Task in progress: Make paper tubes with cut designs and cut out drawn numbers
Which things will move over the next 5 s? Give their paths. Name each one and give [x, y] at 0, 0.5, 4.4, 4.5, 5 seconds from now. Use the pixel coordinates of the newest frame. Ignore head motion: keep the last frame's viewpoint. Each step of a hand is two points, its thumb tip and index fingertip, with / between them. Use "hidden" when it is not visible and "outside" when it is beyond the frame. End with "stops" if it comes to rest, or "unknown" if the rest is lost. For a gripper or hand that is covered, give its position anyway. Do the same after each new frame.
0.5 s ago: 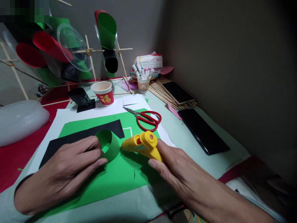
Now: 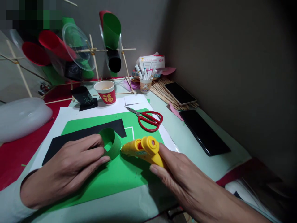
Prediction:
yellow hot glue gun: [144, 149] [140, 158] [143, 141] [143, 142] [137, 159]
right hand: [151, 163]/[148, 164] [148, 175]/[141, 169] [150, 156]/[148, 157] [151, 159]/[147, 159] [144, 179]/[139, 174]

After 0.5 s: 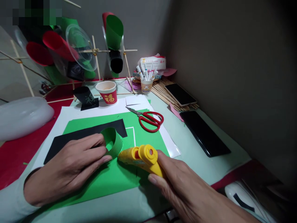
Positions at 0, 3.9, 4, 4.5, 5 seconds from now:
yellow hot glue gun: [142, 157] [152, 140] [152, 142] [143, 161] [184, 120]
right hand: [149, 174]/[142, 169] [151, 156]/[149, 157] [152, 159]/[148, 159] [146, 178]/[141, 174] [180, 129]/[172, 140]

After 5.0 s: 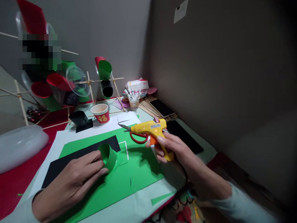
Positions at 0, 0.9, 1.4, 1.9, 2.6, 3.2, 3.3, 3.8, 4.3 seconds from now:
green paper tube with square base: [108, 157] [108, 157] [108, 158] [106, 163] [102, 155] [94, 142] [91, 144] [86, 155] [85, 157]
yellow hot glue gun: [152, 131] [143, 129] [144, 129] [141, 148] stops
left hand: [105, 171]/[105, 174] [102, 172]/[105, 174] [103, 172]/[103, 175] [104, 173]/[106, 176] [92, 145]/[92, 142] [85, 137]/[91, 134] [85, 142]/[88, 138] [88, 154]/[79, 147] [88, 150]/[83, 146]
right hand: [155, 137]/[153, 146] [142, 129]/[142, 130] [146, 131]/[147, 127] [113, 157]/[104, 163] [121, 153]/[116, 160] [114, 133]/[108, 142] [110, 134]/[105, 144] [99, 144]/[101, 153] [91, 154]/[100, 155]

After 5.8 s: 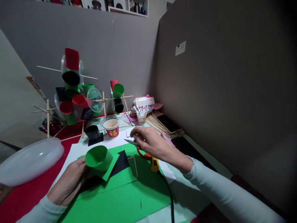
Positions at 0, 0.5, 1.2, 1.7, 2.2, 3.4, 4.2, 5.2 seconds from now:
green paper tube with square base: hidden [99, 159] [98, 175] [97, 177] hidden [92, 163] [96, 169] [95, 170]
yellow hot glue gun: [154, 161] [154, 161] [154, 161] [154, 161] [148, 148] [126, 143] [123, 150] [124, 151]
right hand: [136, 137]/[129, 139] [116, 150]/[113, 153] [117, 155]/[119, 162] [124, 148]/[125, 154] [150, 158]/[155, 155] [127, 155]/[129, 160] [129, 160]/[127, 162] [131, 160]/[127, 161]

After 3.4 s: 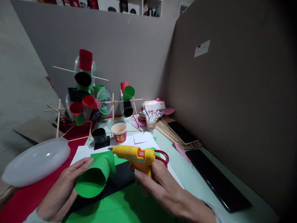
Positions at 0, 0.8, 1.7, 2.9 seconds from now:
green paper tube with square base: [97, 174] [100, 182] [98, 183] [92, 181]
yellow hot glue gun: [137, 157] [133, 165] [133, 166] [133, 168]
left hand: [99, 163]/[95, 158] [105, 172]/[95, 160] [102, 164]/[96, 161] [98, 170]/[89, 158]
right hand: [137, 172]/[139, 178] [139, 178]/[137, 181] [141, 178]/[136, 178] [143, 181]/[137, 184]

